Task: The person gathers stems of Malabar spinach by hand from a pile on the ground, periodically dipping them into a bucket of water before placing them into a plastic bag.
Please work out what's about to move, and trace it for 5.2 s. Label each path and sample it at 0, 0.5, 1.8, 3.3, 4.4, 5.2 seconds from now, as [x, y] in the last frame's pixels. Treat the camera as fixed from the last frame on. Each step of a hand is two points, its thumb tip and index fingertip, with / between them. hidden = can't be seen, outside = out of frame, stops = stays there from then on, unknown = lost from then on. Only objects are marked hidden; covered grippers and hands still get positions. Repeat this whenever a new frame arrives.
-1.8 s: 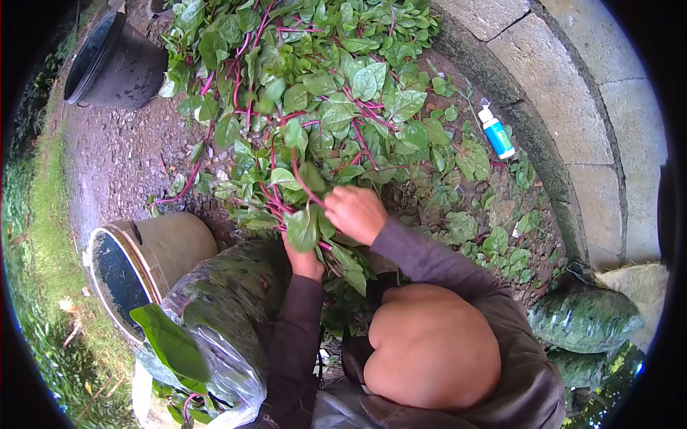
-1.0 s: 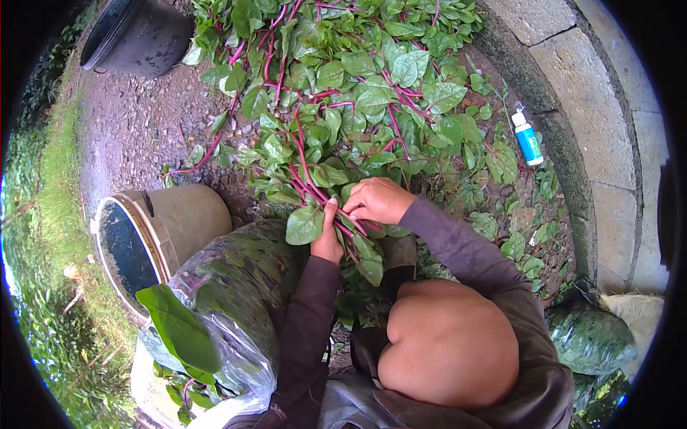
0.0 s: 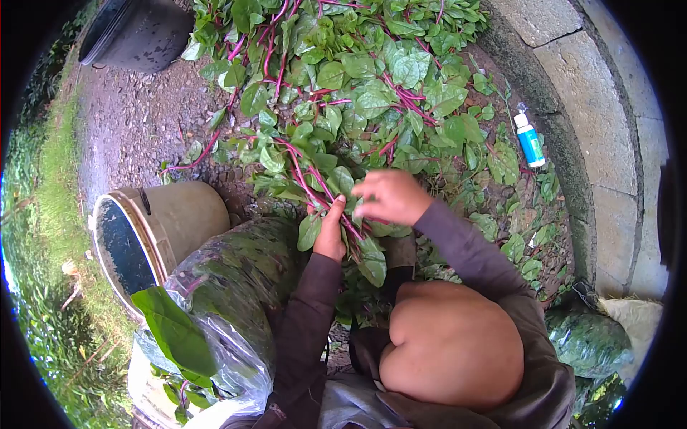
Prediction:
leafy red spinach stem: hidden hidden [377, 107] [377, 107] [380, 101] [321, 178]
leafy spinach sprigs: [408, 100] [403, 88] [406, 103] [416, 115] hidden [398, 95]
right hand: [363, 203]/[366, 187] [412, 102]/[421, 92] [425, 134]/[426, 131] [460, 149]/[457, 146] [398, 147]/[400, 113] [403, 104]/[410, 101]

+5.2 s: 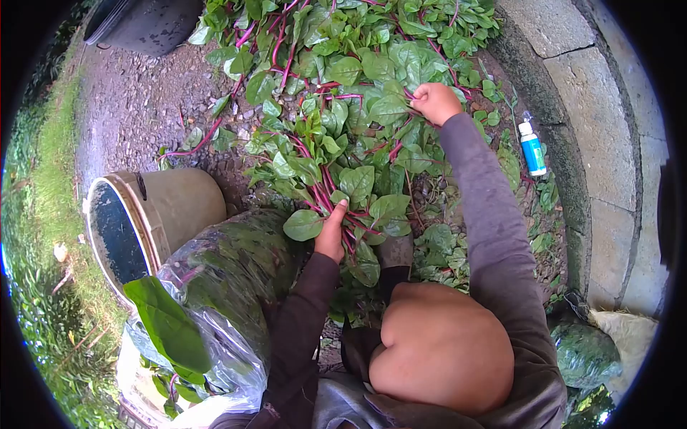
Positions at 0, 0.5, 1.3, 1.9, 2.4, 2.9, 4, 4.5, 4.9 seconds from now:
bunch of Malabar spinach: [322, 188] [322, 184] [323, 185] [324, 175] [330, 175] [328, 175] [328, 174] [327, 165] [332, 155]
leafy spinach sprigs: [406, 94] [402, 96] [412, 95] [345, 164] [362, 168] [363, 165] hidden hidden hidden
long red spinach stem: hidden hidden hidden [392, 72] [392, 72] [393, 77] [352, 135] hidden hidden
left hand: [344, 202]/[346, 196] [343, 201]/[347, 196] [343, 198]/[350, 195] [343, 197]/[351, 193] [342, 200]/[351, 196] [338, 199]/[347, 194] [325, 190]/[335, 184] [300, 184]/[337, 166] [317, 184]/[348, 170]
right hand: [411, 103]/[418, 100] [411, 116]/[412, 101] [436, 122]/[430, 104] [362, 202]/[364, 191] [419, 84]/[420, 71] [431, 85]/[428, 81] [385, 181]/[381, 157] [348, 217]/[372, 169] [354, 199]/[368, 171]

